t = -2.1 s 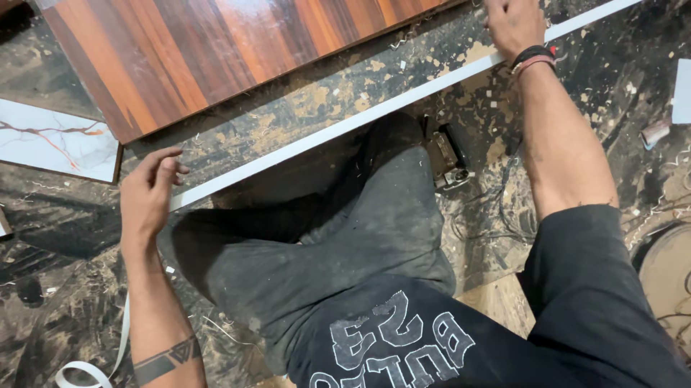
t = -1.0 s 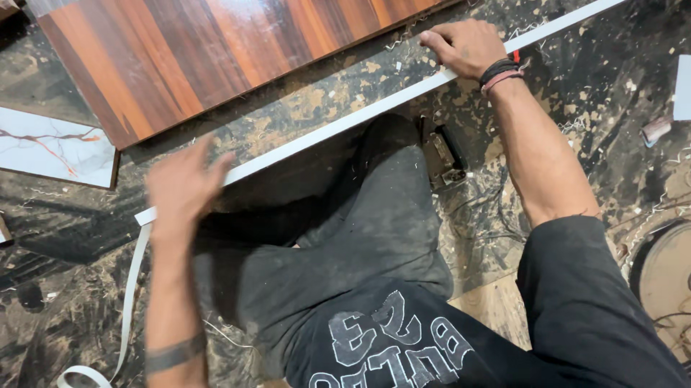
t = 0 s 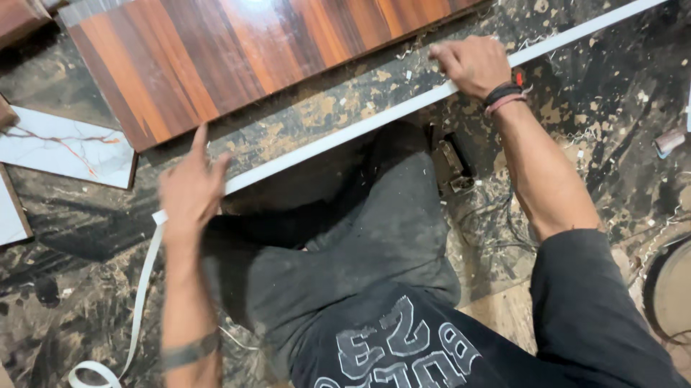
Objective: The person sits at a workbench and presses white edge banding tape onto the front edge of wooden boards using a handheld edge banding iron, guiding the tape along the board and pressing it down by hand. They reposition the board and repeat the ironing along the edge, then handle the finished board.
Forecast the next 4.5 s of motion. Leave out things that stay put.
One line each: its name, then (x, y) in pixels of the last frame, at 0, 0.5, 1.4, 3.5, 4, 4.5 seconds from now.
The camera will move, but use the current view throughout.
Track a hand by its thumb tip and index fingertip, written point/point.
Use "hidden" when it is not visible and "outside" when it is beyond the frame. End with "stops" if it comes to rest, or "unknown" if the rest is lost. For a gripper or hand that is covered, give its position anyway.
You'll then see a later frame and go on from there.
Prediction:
wood-grain laminated particle board: (399, 114) (395, 116) (388, 124) (196, 137) (233, 139) (275, 140)
white edge banding strip: (399, 110) (395, 111) (386, 116) (286, 54) (271, 76) (254, 99)
left hand: (230, 158)/(200, 126) (273, 156)/(258, 125) (201, 165)/(196, 153) (272, 131)/(257, 113) unknown
right hand: (439, 45)/(438, 58) (436, 54)/(438, 61) (428, 52)/(432, 62) (289, 115)/(310, 86) unknown

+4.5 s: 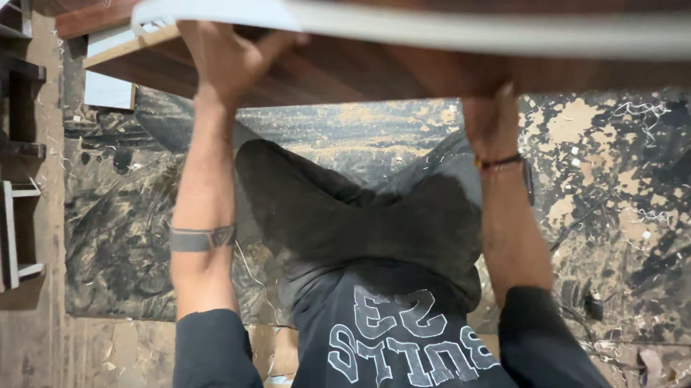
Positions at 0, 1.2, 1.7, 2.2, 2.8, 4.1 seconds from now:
wood-grain laminated particle board: (378, 70) (439, 161) (501, 162) (563, 154) (604, 171) (644, 164)
white edge banding strip: (378, 26) (386, 176) (463, 197) (580, 221) outside (659, 155)
left hand: (303, 30)/(258, 1) (279, 114)/(279, 106) (548, 205)/(574, 132) (625, 201)/(681, 162) (651, 190)/(669, 169) (679, 184)/(669, 167)
right hand: (509, 93)/(504, 47) (569, 208)/(580, 204) (599, 199)/(616, 191) outside outside (537, 178)/(529, 193)

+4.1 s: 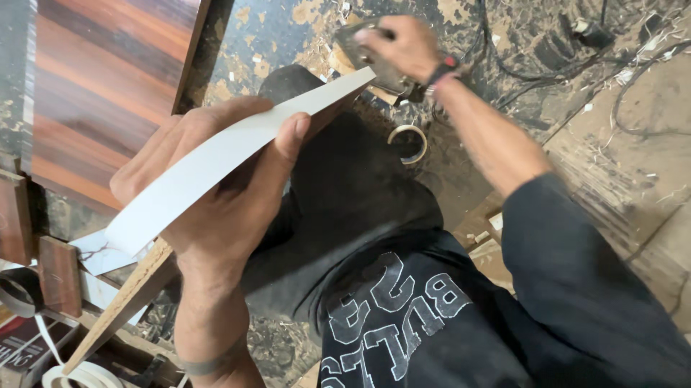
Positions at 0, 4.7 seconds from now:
wood-grain laminated particle board: (162, 269) (166, 241)
white edge banding strip: (216, 156) (120, 147)
metal iron with black handle: (376, 59) outside
left hand: (293, 115)/(263, 114) (216, 34)/(218, 13)
right hand: (362, 35)/(381, 46) outside

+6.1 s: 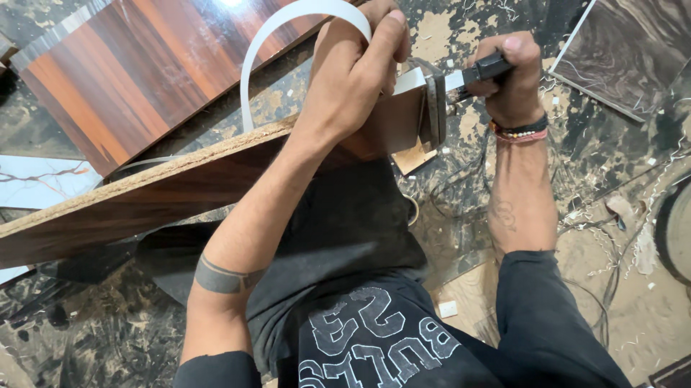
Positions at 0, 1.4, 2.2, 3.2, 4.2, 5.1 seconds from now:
wood-grain laminated particle board: (211, 178) (259, 175) (358, 148) (262, 168) (236, 166) (245, 173)
white edge banding strip: (283, 15) (302, 13) (324, 15) (316, 11) (298, 7) outside
metal iron with black handle: (453, 95) (442, 131) (431, 126) (488, 117) stops
left hand: (394, 13)/(395, 56) (372, 18)/(378, 55) (378, 17)/(370, 65) (382, 16)/(382, 62) (368, 10)/(373, 50) (363, 5)/(367, 51)
right hand: (518, 42)/(491, 87) (458, 96)/(453, 121) (415, 91)/(407, 98) (485, 32)/(454, 52) (442, 8)/(404, 25) (450, 4)/(388, 20)

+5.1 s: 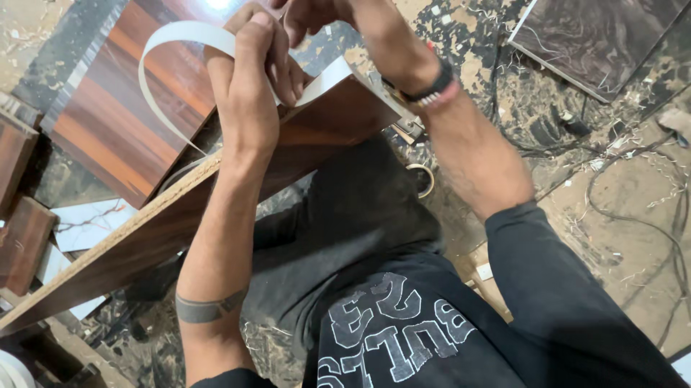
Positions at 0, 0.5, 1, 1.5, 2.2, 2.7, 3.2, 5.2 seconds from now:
wood-grain laminated particle board: (189, 216) (175, 220) (185, 213) (195, 214) (196, 210) (204, 207) (194, 212) (201, 218)
white edge banding strip: (184, 31) (237, 129) (241, 115) (246, 130) (228, 125) (234, 133) (231, 130) (241, 136)
left hand: (254, 15)/(279, 58) (322, 114)/(301, 79) (335, 106)/(314, 57) (296, 92)/(306, 93) (287, 92)/(292, 100) (289, 100)/(295, 107) (286, 98)/(294, 102) (300, 101)/(305, 109)
right hand: outside/(294, 17) (399, 99)/(328, 53) (311, 155)/(319, 32) (329, 7)/outside (368, 51)/(333, 82) (370, 95)/(330, 22) unknown

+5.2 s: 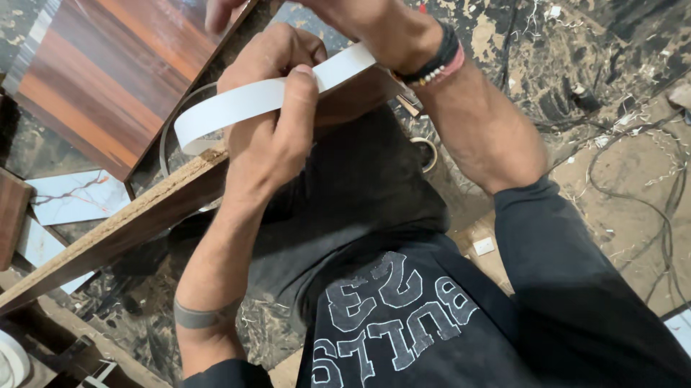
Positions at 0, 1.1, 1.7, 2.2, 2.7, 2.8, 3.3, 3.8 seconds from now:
wood-grain laminated particle board: (194, 199) (204, 148) (194, 170) (200, 173) (202, 168) (217, 157) (191, 174) (193, 173)
white edge banding strip: (238, 105) (165, 136) (177, 126) (151, 172) (196, 158) (209, 137) (189, 154) (191, 148)
metal iron with black handle: (406, 99) (406, 99) (406, 99) (406, 99) (406, 99) (406, 99) (406, 99) (390, 75)
left hand: (306, 64)/(310, 74) (116, 245)/(10, 245) (162, 208)/(106, 201) outside unknown
right hand: (312, 8)/(251, 12) outside outside (317, 25)/(302, 8) (313, 40)/(300, 23) (307, 49)/(293, 32) outside (389, 42)/(396, 37)

